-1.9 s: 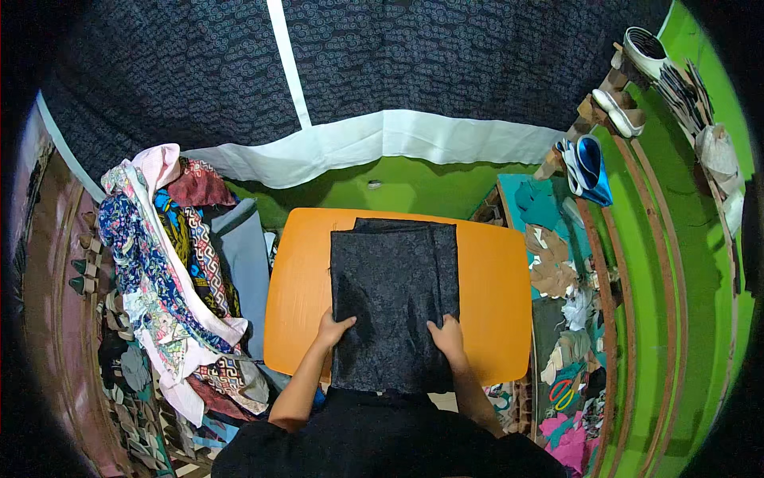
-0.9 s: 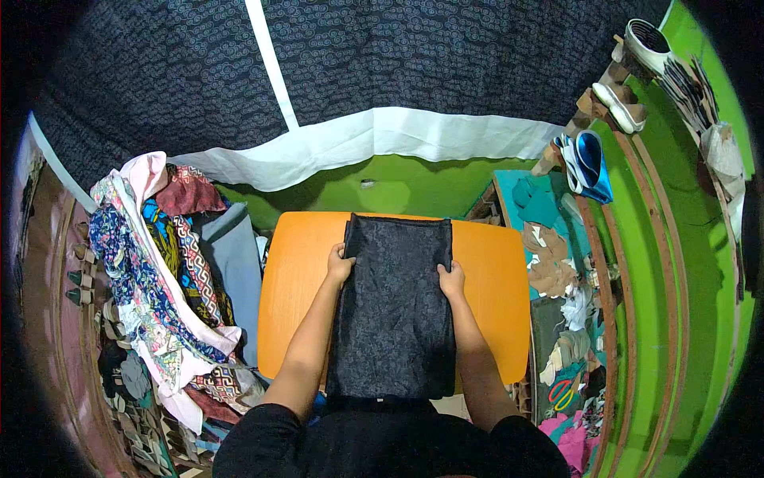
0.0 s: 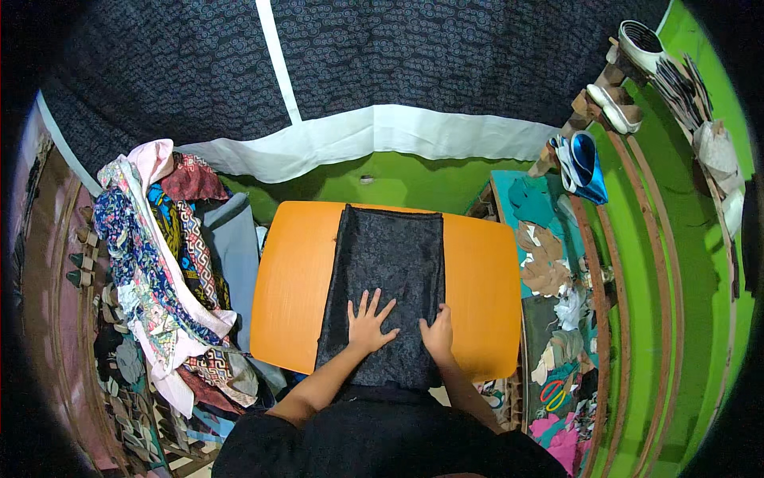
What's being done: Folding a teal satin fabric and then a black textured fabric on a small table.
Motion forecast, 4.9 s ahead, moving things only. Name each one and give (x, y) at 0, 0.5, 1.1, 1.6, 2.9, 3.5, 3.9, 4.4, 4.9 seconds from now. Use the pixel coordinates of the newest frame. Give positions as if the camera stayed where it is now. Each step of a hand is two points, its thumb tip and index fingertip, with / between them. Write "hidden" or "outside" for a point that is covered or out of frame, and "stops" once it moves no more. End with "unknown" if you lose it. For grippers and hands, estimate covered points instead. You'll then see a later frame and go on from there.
black textured fabric: (386, 294) (383, 296) (387, 294) (385, 284) (383, 304) (386, 322) (375, 349) (348, 408) (341, 431)
left hand: (398, 330)/(394, 301) (391, 322)/(381, 297) (338, 301)/(328, 299) (340, 249)/(332, 248) (319, 364)/(291, 358) (334, 404)/(330, 393) (323, 416)/(316, 414) (276, 429)/(275, 424) (265, 443)/(264, 435)
right hand: (424, 319)/(442, 304) (421, 331)/(440, 320) (430, 305)/(438, 301) (434, 262)/(441, 257) (434, 370)/(448, 370) (415, 405)/(420, 397) (423, 425)/(434, 418) (401, 466)/(424, 449) (448, 465)/(449, 463)

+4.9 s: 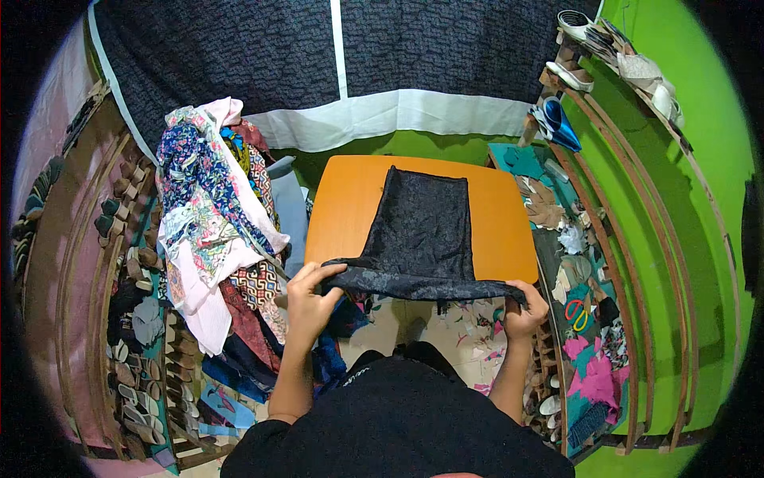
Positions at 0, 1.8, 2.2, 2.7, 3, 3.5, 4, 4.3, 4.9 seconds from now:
black textured fabric: (420, 239) (420, 228) (418, 219) (428, 143) (419, 222) (414, 217) (411, 210) (413, 207) (428, 218)
left hand: (337, 289)/(341, 269) (383, 230)/(368, 223) (389, 194)/(386, 199) (379, 169)/(371, 159) (371, 242)/(358, 236) (379, 218)/(366, 217) (373, 224)/(359, 223) (381, 206)/(382, 204) (416, 228)/(404, 218)
right hand: (512, 292)/(512, 282) (455, 234)/(467, 232) (455, 207)/(456, 210) (471, 174)/(471, 174) (457, 249)/(457, 255) (455, 223)/(463, 226) (434, 220)/(445, 206) (412, 232)/(424, 209) (437, 220)/(459, 219)

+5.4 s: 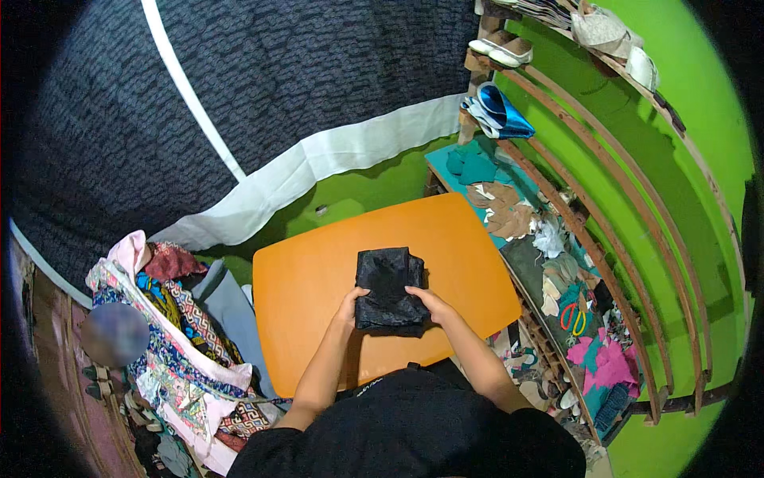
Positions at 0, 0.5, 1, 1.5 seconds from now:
black textured fabric: (389, 290) (501, 203) (539, 162) (490, 124)
left hand: (364, 290)/(373, 284) (486, 183)/(479, 179) (495, 143)/(493, 121) (489, 167)/(481, 143)
right hand: (402, 288)/(400, 292) (518, 216)/(510, 218) (550, 170)/(546, 166) (496, 127)/(511, 131)

